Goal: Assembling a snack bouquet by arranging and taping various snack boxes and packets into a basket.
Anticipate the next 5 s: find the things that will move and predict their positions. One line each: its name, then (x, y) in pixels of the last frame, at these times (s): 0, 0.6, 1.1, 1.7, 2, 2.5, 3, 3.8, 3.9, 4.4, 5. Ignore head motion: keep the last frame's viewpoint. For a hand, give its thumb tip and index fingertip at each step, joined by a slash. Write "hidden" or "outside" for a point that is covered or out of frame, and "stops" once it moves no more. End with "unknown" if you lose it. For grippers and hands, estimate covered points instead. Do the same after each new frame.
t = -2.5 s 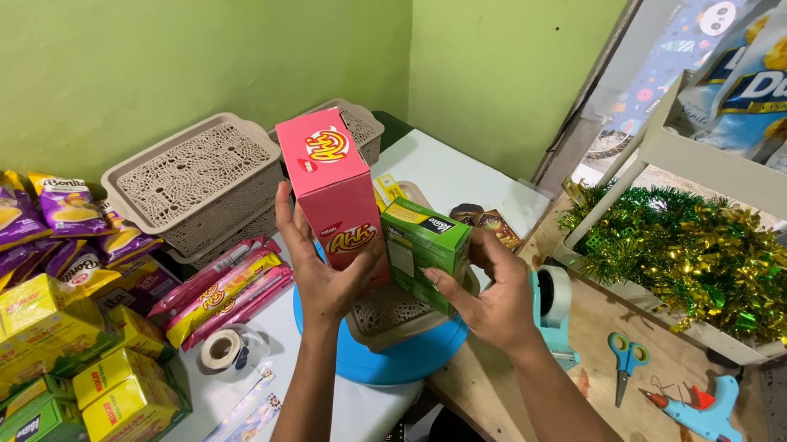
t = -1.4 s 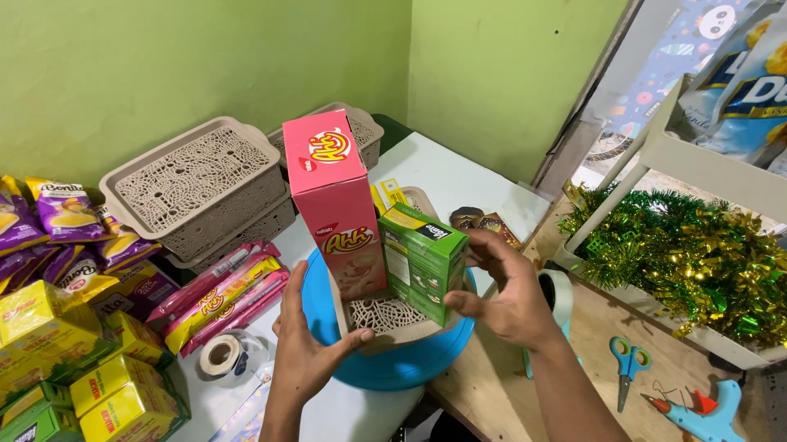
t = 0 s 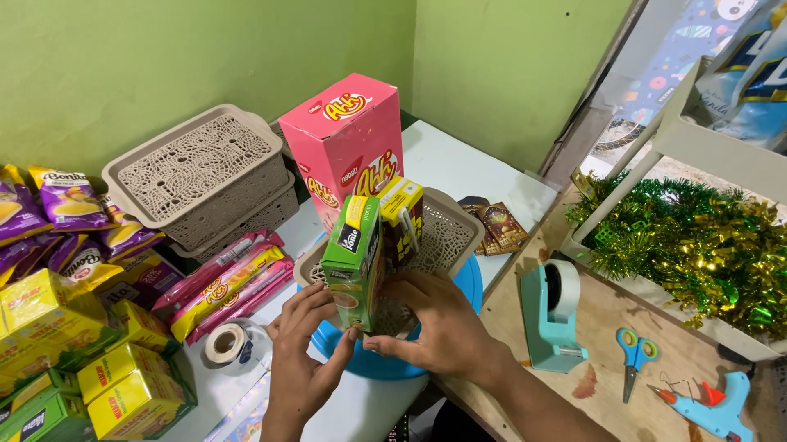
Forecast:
green La Fonte box: (354, 262) (349, 259) (343, 257) (335, 253) (335, 254) (366, 265) (420, 255) (429, 252) stops
beige lattice basket: (400, 260) (397, 265) (392, 274) (393, 275) (392, 273) (385, 270) (386, 280) (397, 282) stops
left hand: (355, 330)/(346, 318) (347, 326)/(343, 307) (336, 321)/(333, 296) (325, 318)/(319, 309) (336, 328)/(323, 315) (381, 361)/(359, 330) (440, 374)/(423, 332) (355, 307)/(344, 285) (359, 309)/(344, 286) (362, 284)/(334, 276) (373, 251)/(270, 189)
right hand: (367, 343)/(380, 301) (375, 322)/(388, 290) (405, 278)/(418, 259) (408, 276)/(429, 223) (409, 277)/(427, 224) (393, 321)/(407, 276) (424, 319)/(421, 273) (442, 311)/(438, 261) (446, 311)/(442, 255) (432, 321)/(431, 278) (433, 321)/(432, 275)

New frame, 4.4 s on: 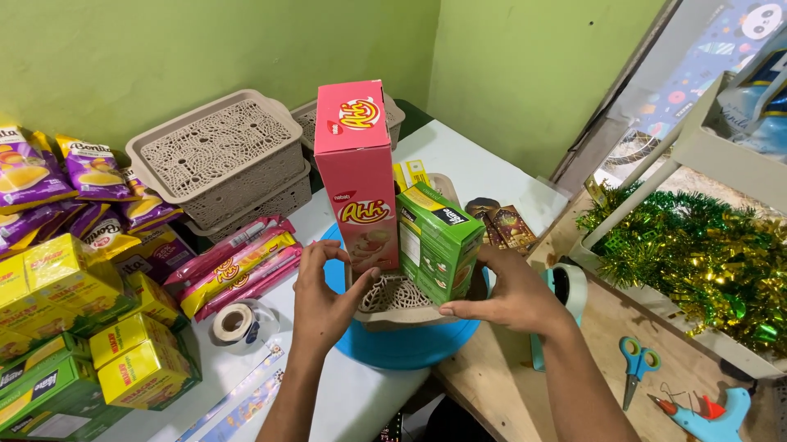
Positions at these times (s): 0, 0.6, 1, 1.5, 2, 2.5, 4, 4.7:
strip of clear tape: hidden hidden hidden hidden hidden hidden (573, 338) (578, 377)
left hand: (374, 269)/(347, 260) (389, 236)/(295, 167) (399, 211)/(311, 129) (392, 268)/(328, 194) (368, 280)/(333, 276) (518, 376)/(523, 361) (579, 339)/(578, 353) (586, 380)/(583, 402)
right hand: (442, 307)/(443, 266) (443, 307)/(444, 264) (438, 304)/(451, 266) (442, 303)/(454, 266) (447, 307)/(447, 255) (445, 307)/(444, 249) (599, 290)/(559, 268) (570, 296)/(561, 271)

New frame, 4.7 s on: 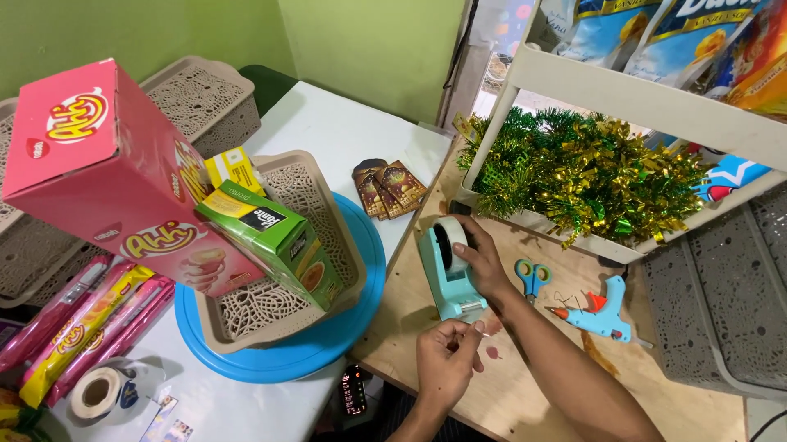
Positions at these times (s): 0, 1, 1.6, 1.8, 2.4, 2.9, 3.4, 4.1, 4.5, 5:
green La Fonte box: (271, 246) (271, 246) (271, 246) (271, 246) (271, 246) (271, 246) (271, 246) (288, 243) stops
strip of clear tape: (475, 322) (468, 317) (452, 345) (387, 369) (267, 377) (226, 363) (217, 295) (227, 282) (236, 274) (243, 273)
left hand: (482, 322)/(483, 343) (475, 315)/(472, 333) (456, 346)/(460, 356) (378, 382)/(387, 365) (257, 398)/(265, 371) (229, 400)/(226, 352) (211, 310)/(210, 294) (226, 284)/(219, 274) (231, 276)/(229, 271) (238, 274)/(225, 272)
right hand: (455, 245)/(447, 220) (452, 232)/(443, 221) (460, 234)/(442, 215) (461, 256)/(473, 193) (270, 386)/(278, 323) (239, 391)/(228, 354) (293, 326)/(336, 240) (302, 307)/(330, 274) stops

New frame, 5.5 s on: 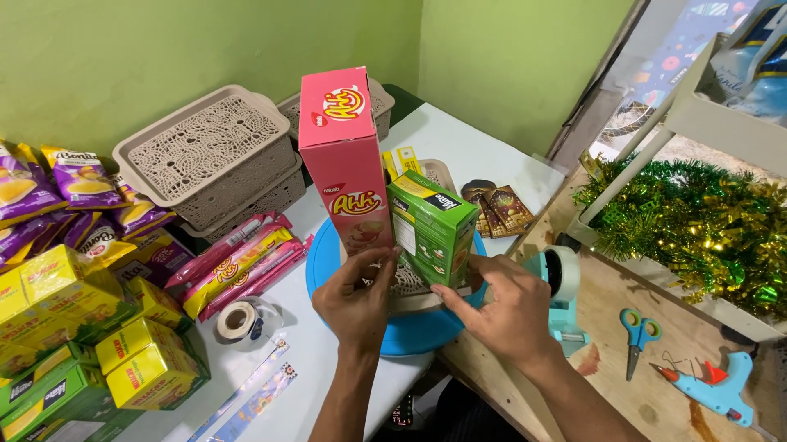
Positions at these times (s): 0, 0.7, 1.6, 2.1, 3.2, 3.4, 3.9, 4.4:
left hand: (387, 253)/(387, 253) (394, 254)/(384, 250) (385, 236)/(373, 241) (376, 239)/(306, 195) (391, 240)/(330, 169) (394, 240)/(301, 154) (402, 246)/(285, 167) (390, 240)/(315, 164)

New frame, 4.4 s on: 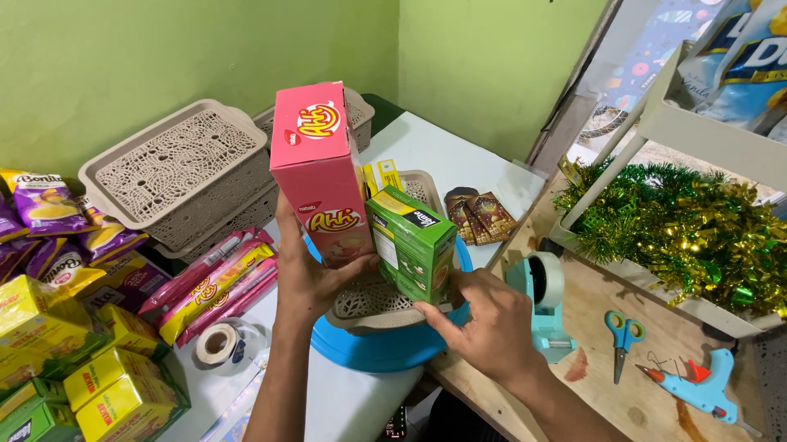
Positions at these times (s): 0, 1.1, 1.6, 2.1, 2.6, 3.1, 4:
pink Ahh snack box: (322, 182) (356, 145) stops
green La Fonte box: (412, 246) (410, 246) (316, 242) stops
left hand: (374, 257)/(293, 182) (363, 287)/(299, 239) (372, 306)/(322, 270) (349, 330)/(311, 307) (311, 293)/(293, 282) (312, 292)/(292, 278) (335, 312)/(298, 280)
right hand: (419, 305)/(452, 292) (419, 310)/(451, 287) (454, 306)/(459, 271) (436, 318)/(443, 279) (435, 315)/(441, 279) (430, 316)/(437, 285) (428, 317)/(435, 286)

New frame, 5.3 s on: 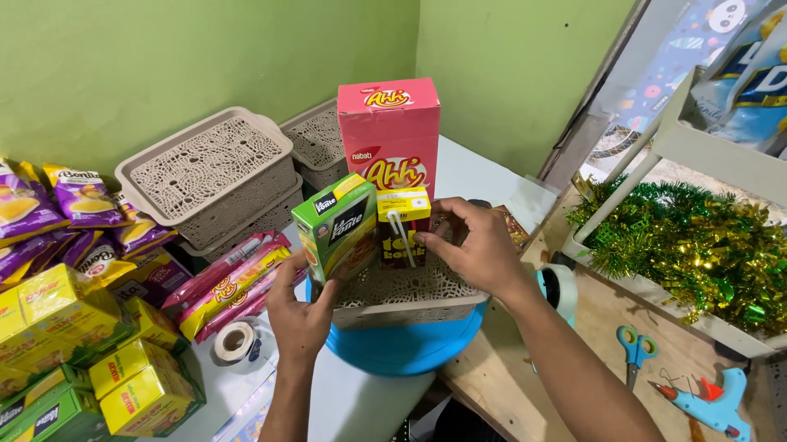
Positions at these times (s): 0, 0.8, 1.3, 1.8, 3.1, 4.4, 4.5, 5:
pink Ahh snack box: (390, 147) (390, 147) (390, 147) (389, 138) (392, 141) (396, 140) (398, 139) (403, 138)
green La Fonte box: (337, 233) (334, 234) (302, 213) stops
left hand: (336, 275)/(318, 256) (353, 277)/(311, 253) (352, 138)/(309, 61) (372, 192)/(343, 77) (409, 219)/(369, 65) (400, 214)/(403, 90) stops
right hand: (420, 237)/(425, 210) (413, 229)/(418, 201) (411, 232)/(419, 194) (410, 227)/(418, 189) (396, 187)/(406, 87) (395, 182)/(407, 91) (393, 179)/(408, 92) (410, 270)/(431, 145)

